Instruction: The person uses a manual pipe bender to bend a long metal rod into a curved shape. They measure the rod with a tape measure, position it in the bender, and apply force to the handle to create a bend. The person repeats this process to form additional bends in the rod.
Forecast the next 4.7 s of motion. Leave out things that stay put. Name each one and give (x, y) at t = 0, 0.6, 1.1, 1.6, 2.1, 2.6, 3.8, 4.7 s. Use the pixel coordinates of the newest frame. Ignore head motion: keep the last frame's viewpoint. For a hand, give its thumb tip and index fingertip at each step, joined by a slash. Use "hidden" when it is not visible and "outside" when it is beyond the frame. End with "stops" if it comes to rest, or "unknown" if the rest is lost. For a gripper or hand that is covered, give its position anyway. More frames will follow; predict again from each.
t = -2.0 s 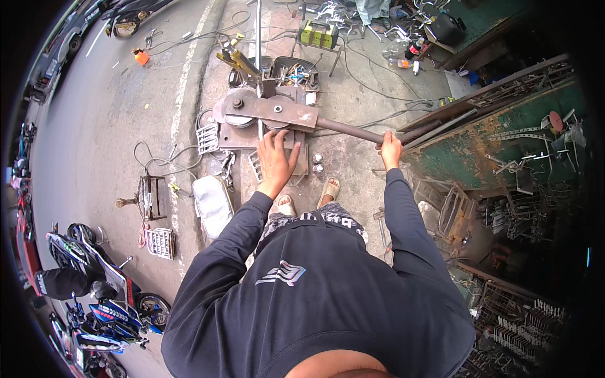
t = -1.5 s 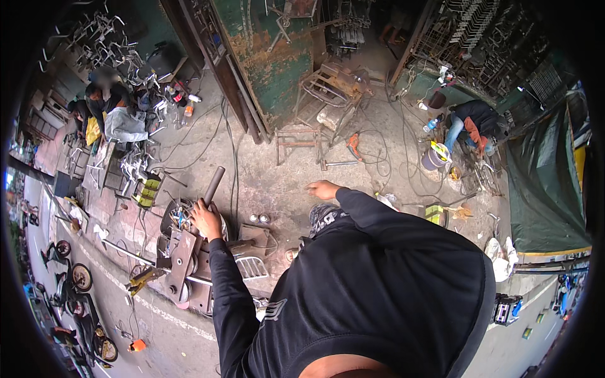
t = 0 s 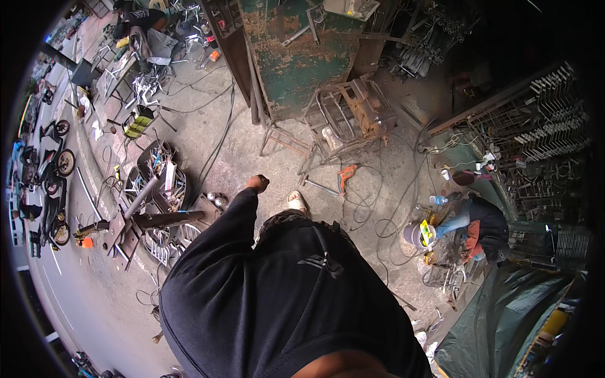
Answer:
slim rusty steel pipe: (254, 99) (254, 99) (254, 99) (271, 59) (272, 68) (257, 100) stops
left hand: (268, 182)/(265, 183) (255, 157)/(254, 158) (240, 34)/(241, 25) (252, 38)/(249, 29) (250, 51)/(251, 42) (243, 72)/(237, 69) (253, 148)/(249, 152) (347, 172)/(330, 172)
right hand: (358, 274)/(354, 271) (377, 176)/(376, 172) (342, 145)/(343, 145) (313, 186)/(315, 180) (310, 160)/(312, 160) (286, 123)/(290, 121) (333, 244)/(330, 243) (349, 274)/(349, 270)

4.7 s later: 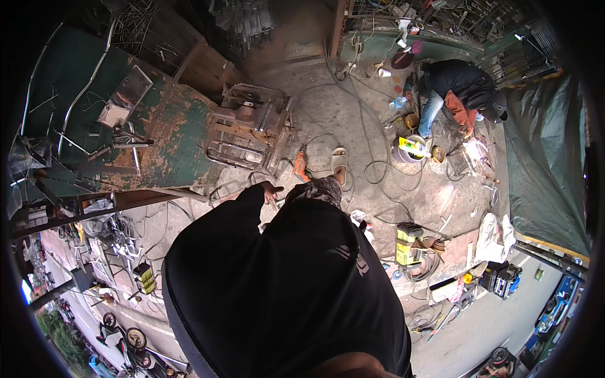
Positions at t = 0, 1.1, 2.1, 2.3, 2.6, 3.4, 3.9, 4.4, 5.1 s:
long thick dark steel pipe: hidden hidden (226, 85) (225, 84) (220, 95) (233, 59) (231, 43) (298, 118) (338, 209)
left hand: (285, 188)/(275, 199) (243, 94)/(240, 104) (194, 92)/(188, 98) (212, 79)/(205, 83) (206, 91)/(201, 94) (235, 66)/(230, 68) (255, 40)/(251, 41) (323, 81)/(304, 85) (352, 238)/(343, 243)
right hand: (366, 256)/(365, 250) (406, 102)/(402, 101) (343, 22)/(340, 24) (340, 22)/(338, 24) (339, 25)/(341, 27) (340, 29)/(339, 31) (338, 35)/(331, 31) (322, 41)/(315, 39) (305, 91)/(296, 92)

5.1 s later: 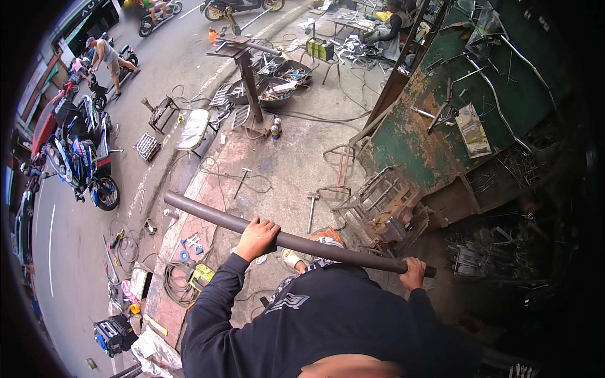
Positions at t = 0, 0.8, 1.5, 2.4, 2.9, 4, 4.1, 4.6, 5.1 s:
pipe bender lever arm: (240, 41) (240, 41) (240, 41) (243, 35) (239, 39) (237, 39) (231, 43) (215, 40) (211, 41)
long thick dark steel pipe: (301, 245) (341, 141) (339, 101) (317, 90) (328, 88) (327, 83) (319, 86) (291, 106) (297, 106)
left hand: (273, 242)/(275, 232) (336, 133)/(342, 129) (346, 94)/(351, 92) (324, 98)/(331, 93) (350, 97)/(349, 98) (330, 96)/(335, 89) (322, 98)/(327, 91) (291, 121)/(297, 115) (297, 122)/(305, 115)
right hand: (401, 271)/(405, 263) (416, 228)/(425, 220) (442, 163)/(446, 154) (397, 133)/(400, 131) (402, 139)/(410, 131) (411, 128)/(419, 141) (404, 135)/(413, 151) (362, 177)/(368, 194) (365, 175)/(374, 194)

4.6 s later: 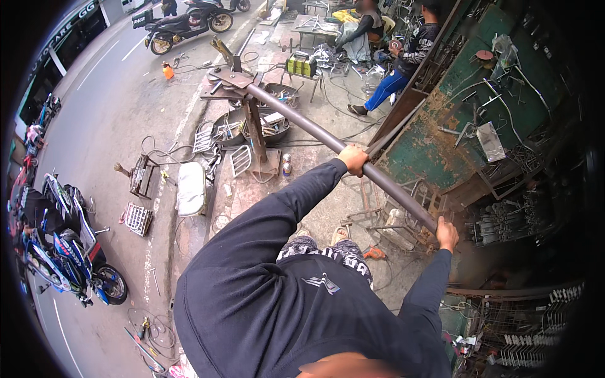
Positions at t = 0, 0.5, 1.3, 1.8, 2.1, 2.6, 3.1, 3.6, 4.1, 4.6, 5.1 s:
pipe bender lever arm: (244, 83) (241, 85) (201, 94) (190, 94) (161, 112) (173, 106) (180, 97) (163, 103) (139, 110) (137, 105) (158, 99)
long thick dark steel pipe: (350, 157) (353, 154) (300, 205) (311, 199) (313, 201) (223, 233) (256, 232) (263, 237) (162, 231) (170, 235) (149, 220)
left hand: (358, 175)/(361, 166) (362, 173)/(367, 164) (298, 232)/(308, 224) (306, 229)/(316, 221) (303, 230)/(316, 221) (211, 252)/(220, 249) (235, 264)/(241, 261) (234, 262)/(245, 260) (152, 238)/(159, 242) (153, 242)/(160, 246) (134, 226)/(139, 230)
right hand: (443, 216)/(443, 225) (442, 213)/(445, 222) (375, 323)/(377, 332) (383, 313)/(385, 321) (379, 320)/(384, 331) (232, 368)/(240, 376) (260, 367)/(267, 376) (268, 372)/outside (132, 329)/(141, 339) (134, 328)/(142, 341) (105, 301)/(112, 312)

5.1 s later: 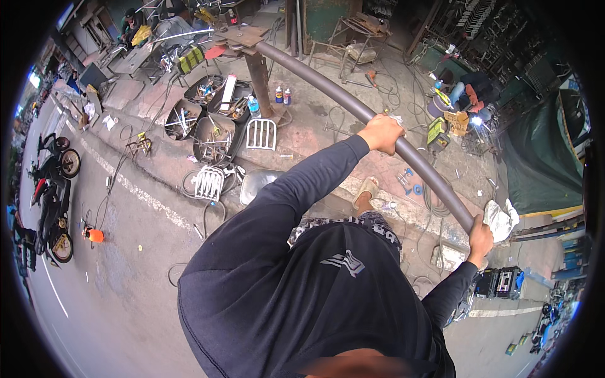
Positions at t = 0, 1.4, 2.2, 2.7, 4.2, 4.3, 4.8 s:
pipe bender lever arm: (251, 40) (252, 53) (294, 66) (305, 66) (288, 73) (286, 73) (283, 71)
long thick dark steel pipe: (380, 128) (374, 64) (356, 35) (347, 30) (305, 28) (302, 28) (325, 23)
left hand: (388, 150)/(395, 139) (378, 73)/(379, 64) (201, 67)/(198, 74) (207, 60)/(209, 72) (208, 64)/(206, 75) (208, 65)/(207, 75) (187, 71)/(186, 79)
right hand: (480, 216)/(479, 225) (399, 50)/(401, 54) (349, 13)/(360, 8) (332, 23)/(332, 26) (289, 12)/(292, 12) (288, 12)/(292, 13) (305, 14)/(309, 18)

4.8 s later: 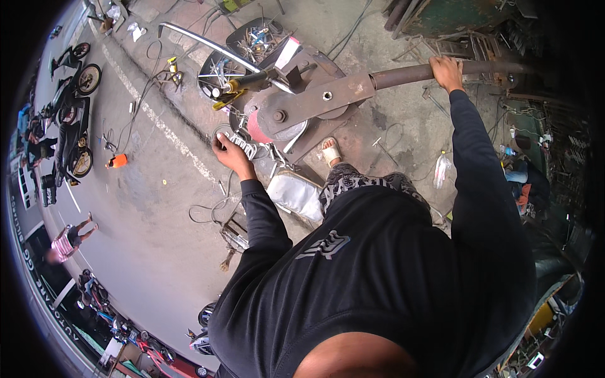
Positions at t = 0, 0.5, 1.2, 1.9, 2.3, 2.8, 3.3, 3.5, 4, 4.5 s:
pipe bender lever arm: (360, 86) (347, 116) (318, 144) (319, 154) (325, 159) (319, 172) (320, 178) (325, 168) (330, 125) (348, 95)
long thick dark steel pipe: (449, 70) (454, 174) (400, 226) (382, 237) (402, 244) (408, 261) (395, 261) (410, 251) (426, 205) (458, 125)
left hand: (219, 133)/(220, 133) (436, 174)/(431, 163) (420, 237)/(409, 237) (397, 266)/(389, 257) (401, 269)/(396, 254) (401, 278)/(396, 262) (389, 277)/(391, 267) (360, 258)/(365, 253) (281, 234)/(278, 234) (371, 204)/(368, 196)
right hand: (432, 59)/(435, 59) (474, 168)/(473, 169) (442, 262)/(438, 263) (410, 295)/(403, 298) (416, 305)/(411, 303) (408, 321)/(404, 317) (400, 318)/(405, 316) (407, 305)/(413, 305) (466, 257)/(466, 254) (462, 128)/(460, 122)

